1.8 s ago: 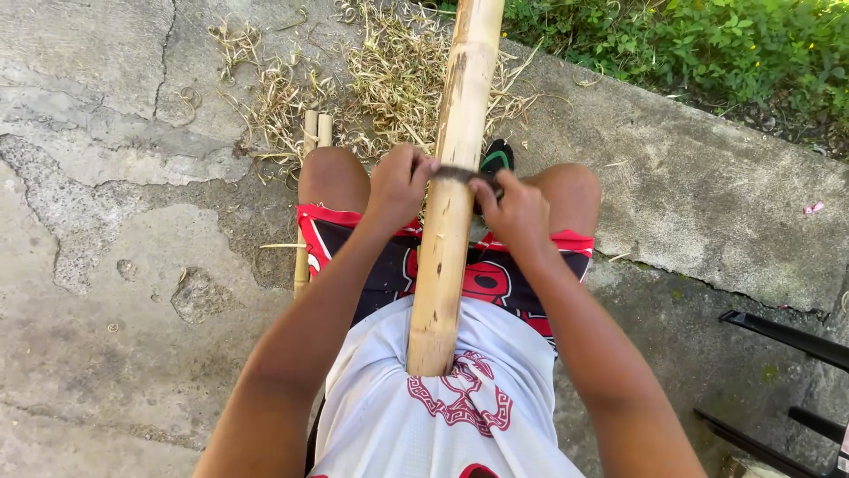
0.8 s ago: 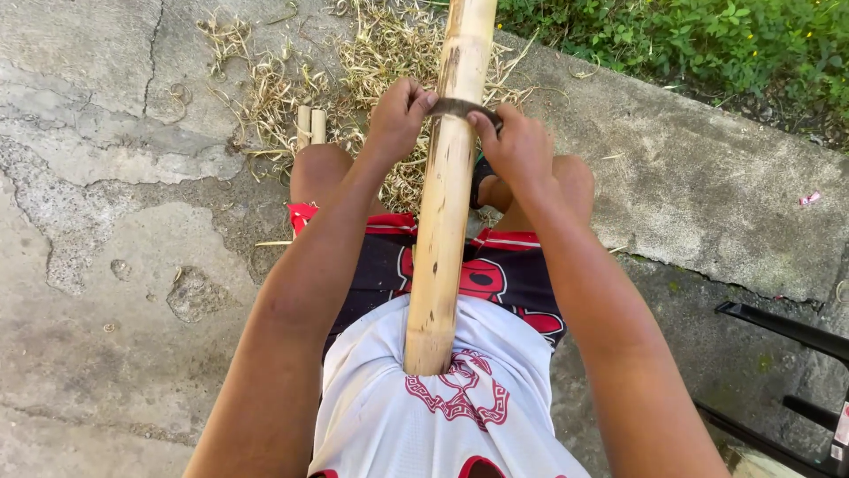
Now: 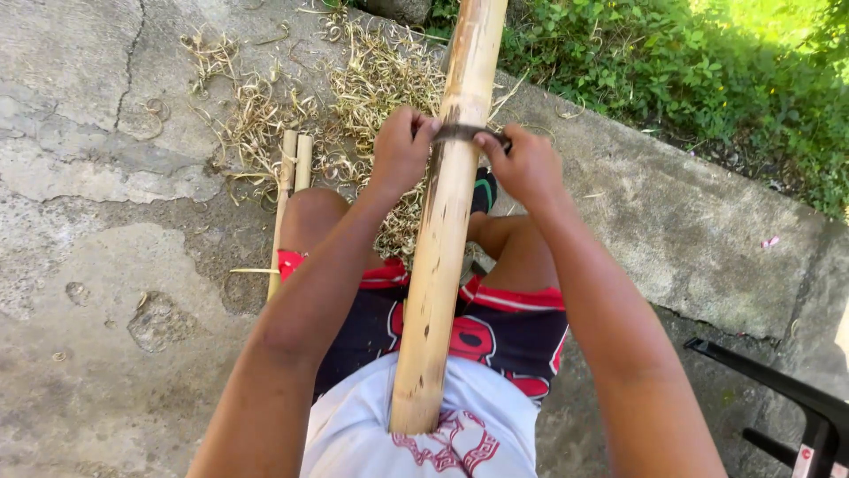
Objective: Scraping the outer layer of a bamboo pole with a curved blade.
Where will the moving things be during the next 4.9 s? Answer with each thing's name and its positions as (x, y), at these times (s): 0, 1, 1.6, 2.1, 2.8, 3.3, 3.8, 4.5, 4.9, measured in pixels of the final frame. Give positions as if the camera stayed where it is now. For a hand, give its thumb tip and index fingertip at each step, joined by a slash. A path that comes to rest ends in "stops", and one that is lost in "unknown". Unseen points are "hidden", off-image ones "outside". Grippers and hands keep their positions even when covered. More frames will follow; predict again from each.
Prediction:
curved metal blade: (467, 133) outside (473, 93) (480, 38) outside (485, 7) (469, 98) (488, 5) outside
left hand: (435, 121)/(421, 127) outside (444, 79)/(431, 90) (459, 23)/(443, 35) outside outside (440, 85)/(423, 94) outside outside
right hand: (478, 137)/(502, 150) outside/(513, 12) (480, 96)/(498, 114) (493, 44)/(508, 68) outside/(515, 13) (493, 14)/(512, 38) (476, 103)/(491, 118) (498, 10)/(511, 35) (497, 3)/(512, 31)

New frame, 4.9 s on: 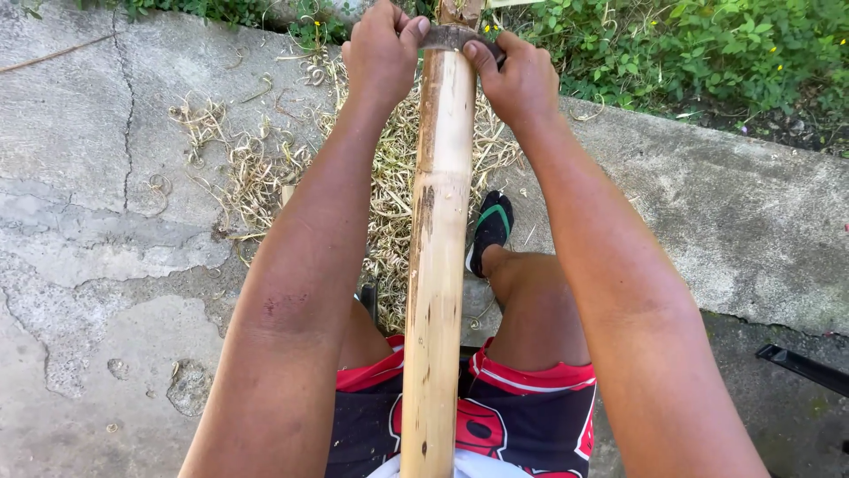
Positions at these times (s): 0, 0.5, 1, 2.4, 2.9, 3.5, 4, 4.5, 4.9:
thick bamboo pole: (439, 246) (439, 246) (439, 246) (447, 297) (444, 286) (437, 267) (426, 245) stops
curved metal blade: (456, 37) (460, 74) (451, 192) (556, 407) (571, 398) (550, 345) (477, 177) (489, 52) (495, 45)
left hand: (424, 17)/(406, 33) (424, 54)/(406, 69) (416, 175)/(399, 182) (494, 445)/(475, 412) (499, 443)/(484, 415) (462, 398)/(436, 356) (470, 155)/(450, 137) (482, 28)/(451, 12) (474, 26)/(457, 12)
right hand: (466, 43)/(495, 67) (467, 83)/(492, 105) (460, 210)/(490, 216) (577, 444)/(544, 445) (583, 430)/(549, 434) (568, 379)/(538, 393) (489, 184)/(482, 202) (502, 64)/(504, 99) (509, 55)/(513, 87)

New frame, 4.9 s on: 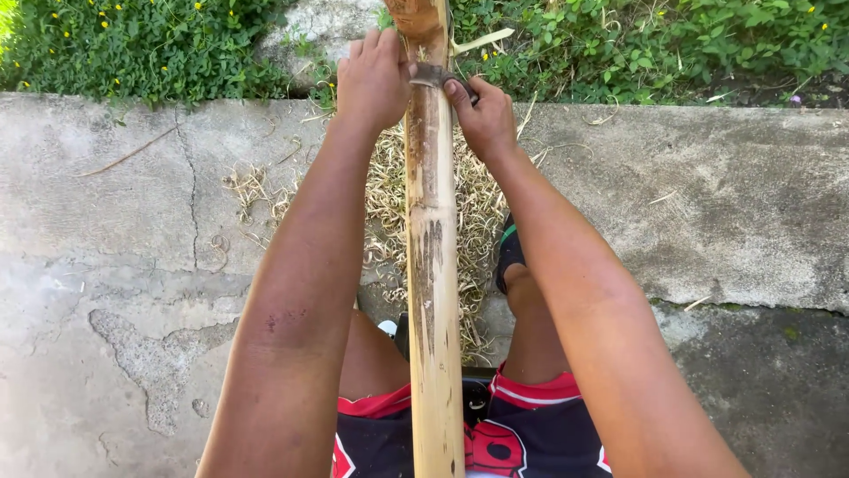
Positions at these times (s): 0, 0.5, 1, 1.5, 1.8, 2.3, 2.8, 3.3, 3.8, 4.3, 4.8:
curved metal blade: (435, 76) (444, 105) (436, 176) (425, 236) (418, 127) (414, 47) (411, 83) (416, 166) (411, 226) (409, 82) (412, 61)
left hand: (413, 64)/(396, 56) (425, 92)/(409, 95) (413, 168)/(396, 168) (398, 231)/(385, 233) (390, 123)/(377, 128) (389, 44)/(376, 44) (385, 76)/(374, 82) (390, 158)/(377, 160) (384, 220)/(373, 220) (383, 78)/(369, 80) (385, 57)/(370, 58)
right hand: (445, 83)/(465, 107) (453, 118)/(470, 139) (446, 185)/(464, 198) (437, 237)/(458, 240) (428, 132)/(447, 148) (422, 49)/(452, 68) (421, 89)/(445, 108) (422, 174)/(445, 176) (420, 231)/(444, 235) (419, 89)/(441, 106) (422, 68)/(447, 93)

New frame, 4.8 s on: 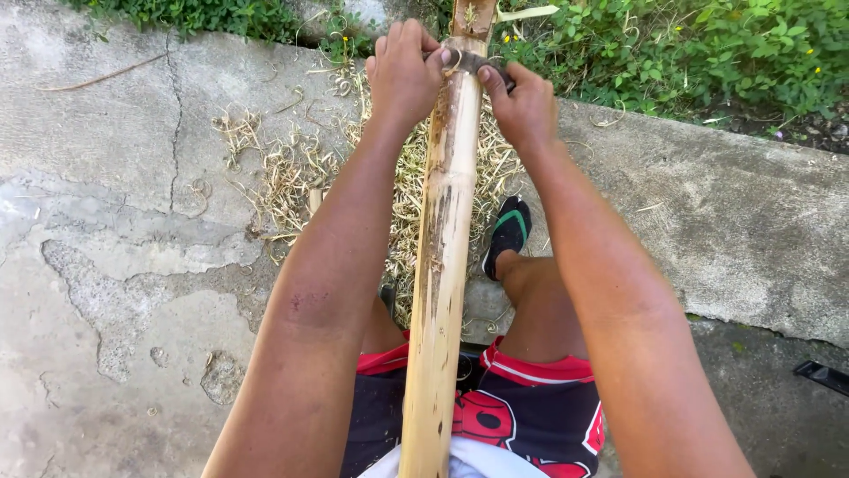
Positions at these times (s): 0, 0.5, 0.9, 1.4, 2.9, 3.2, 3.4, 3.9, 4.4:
curved metal blade: (471, 61) (468, 137) (456, 222) (459, 253) (470, 274) (465, 179) (467, 175) (466, 260) (464, 374)
left hand: (445, 53)/(429, 52) (443, 128)/(424, 127) (426, 214)/(413, 215) (430, 251)/(414, 250) (441, 270)/(426, 269) (438, 169)/(422, 173) (437, 165)/(421, 166) (438, 254)/(421, 253) (435, 373)/(421, 369)
right hand: (480, 71)/(497, 99) (475, 148)/(488, 161) (468, 232)/(485, 243) (472, 259)/(488, 266) (481, 280)/(493, 284) (476, 189)/(493, 207) (477, 189)/(495, 203) (477, 271)/(496, 276) (477, 378)/(495, 378)

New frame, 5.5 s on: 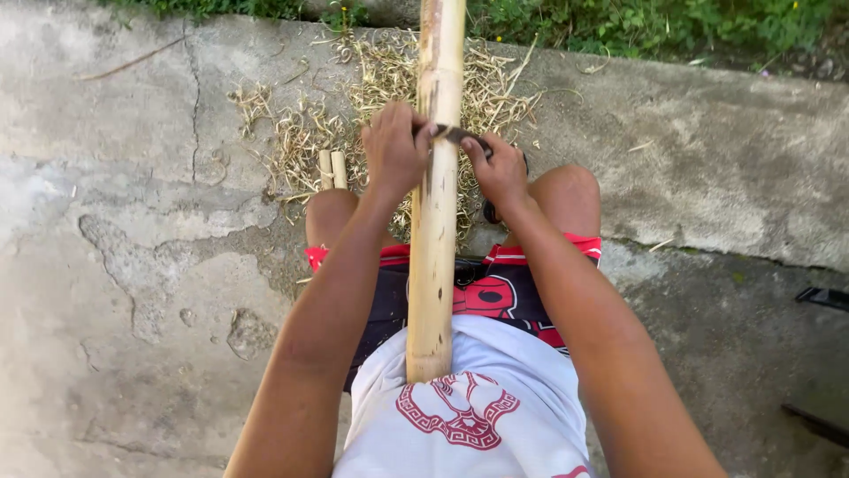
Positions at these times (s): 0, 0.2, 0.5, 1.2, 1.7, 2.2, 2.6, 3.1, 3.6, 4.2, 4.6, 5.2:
curved metal blade: (455, 134) (438, 198) (416, 274) (399, 102) (404, 72) (407, 103) (405, 158) (397, 206) (393, 82) (393, 78) (397, 101) (400, 197)
left hand: (432, 127)/(418, 130) (413, 196)/(400, 196) (387, 274)/(374, 270) (377, 101)/(362, 106) (381, 72)/(367, 74) (386, 99)/(370, 102) (379, 159)/(366, 161) (370, 210)/(359, 210) (374, 84)/(361, 85) (375, 79)/(362, 82) (377, 101)/(363, 103) (376, 198)/(363, 197)
right hand: (464, 140)/(479, 154) (450, 203)/(473, 212) (430, 279)/(451, 280) (410, 106)/(429, 127) (410, 77)/(440, 95) (414, 108)/(443, 125) (413, 165)/(443, 175) (416, 209)/(436, 220) (404, 84)/(429, 107) (402, 82)/(431, 102) (404, 106)/(436, 124) (413, 203)/(442, 213)

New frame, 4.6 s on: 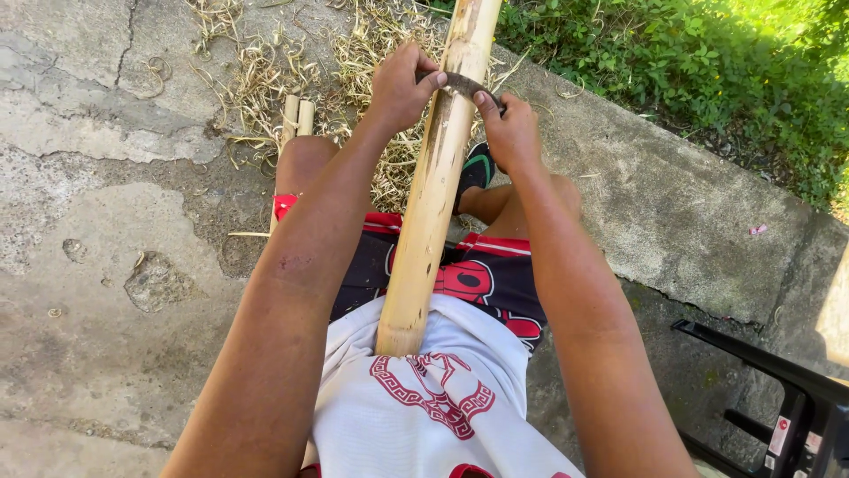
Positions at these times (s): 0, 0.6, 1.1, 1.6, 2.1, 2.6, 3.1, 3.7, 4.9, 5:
curved metal blade: (466, 85) (449, 183) (468, 119) (482, 63) (477, 96) (467, 147) (451, 244) (487, 78) (473, 141) (469, 155)
left hand: (443, 78)/(428, 74) (424, 177)/(410, 173) (445, 113)/(430, 111) (460, 56)/(444, 56) (453, 88)/(439, 86) (440, 139)/(429, 136) (424, 233)/(410, 231) (465, 69)/(449, 70) (444, 135)/(434, 135) (441, 149)/(431, 149)
right hand: (476, 93)/(492, 121) (464, 193)/(481, 210) (482, 129)/(496, 153) (497, 69)/(510, 98) (490, 104)/(506, 128) (479, 156)/(503, 176) (467, 246)/(484, 257) (501, 85)/(511, 114) (485, 152)/(504, 166) (482, 166)/(503, 180)

